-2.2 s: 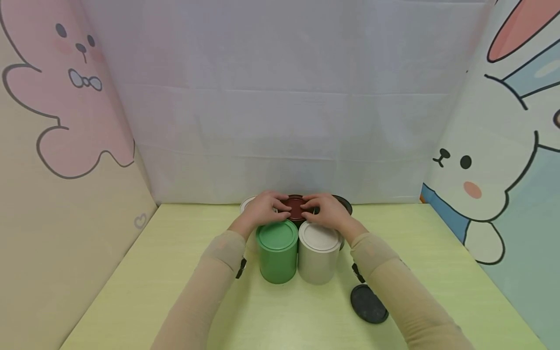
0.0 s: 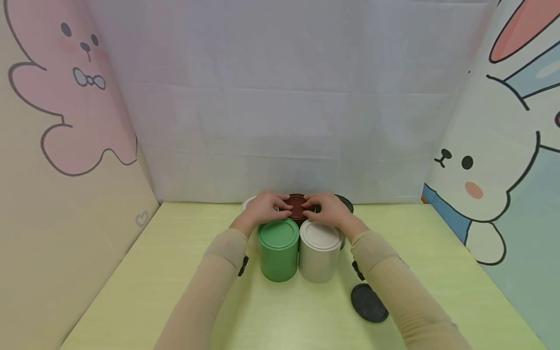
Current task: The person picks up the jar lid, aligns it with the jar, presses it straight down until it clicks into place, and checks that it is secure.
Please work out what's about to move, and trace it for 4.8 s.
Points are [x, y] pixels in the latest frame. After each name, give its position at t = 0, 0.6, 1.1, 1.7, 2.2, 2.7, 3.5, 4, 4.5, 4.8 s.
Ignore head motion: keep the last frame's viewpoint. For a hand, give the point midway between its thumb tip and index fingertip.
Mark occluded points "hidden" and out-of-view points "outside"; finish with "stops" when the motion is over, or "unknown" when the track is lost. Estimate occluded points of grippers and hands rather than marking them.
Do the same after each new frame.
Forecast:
left hand: [289, 212] [289, 212] [290, 211] [291, 209] [294, 214] [297, 218] [313, 238] [335, 263] [357, 291] [359, 296]
right hand: [301, 210] [302, 210] [302, 210] [304, 209] [309, 214] [316, 224] [337, 243] [355, 261] [367, 278] [373, 286]

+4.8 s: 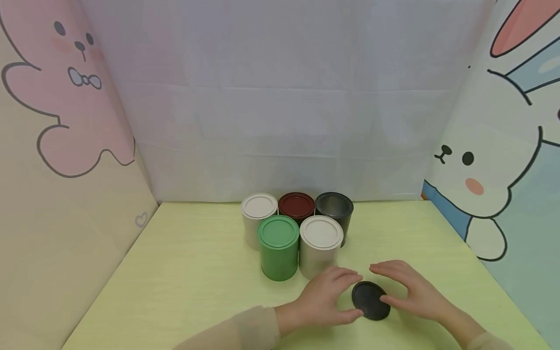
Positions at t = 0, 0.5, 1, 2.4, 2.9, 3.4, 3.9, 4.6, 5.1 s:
black jar lid: [371, 300] [371, 300] [371, 300] [371, 300] [371, 301] [376, 300] [379, 290] [381, 269] [377, 257]
left hand: [361, 295] [363, 297] [362, 300] [360, 303] [360, 303] [364, 302] [368, 290] [368, 268] [364, 258]
right hand: [374, 285] [378, 295] [378, 300] [375, 305] [377, 305] [382, 305] [386, 296] [392, 274] [386, 262]

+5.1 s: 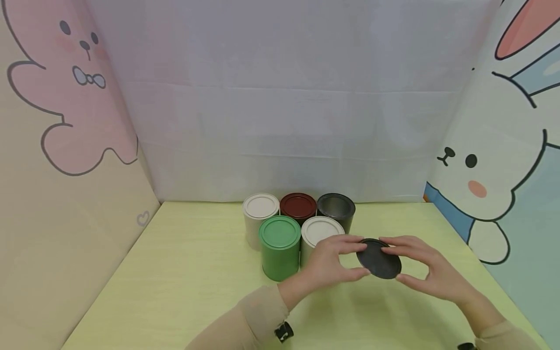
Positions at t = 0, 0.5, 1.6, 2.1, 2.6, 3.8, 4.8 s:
black jar lid: [379, 259] [364, 237] [342, 203] [340, 199] [338, 199] [336, 205] [337, 206]
left hand: [366, 259] [352, 240] [335, 204] [333, 199] [331, 198] [328, 204] [331, 209]
right hand: [388, 264] [375, 242] [355, 205] [351, 201] [350, 201] [346, 205] [342, 208]

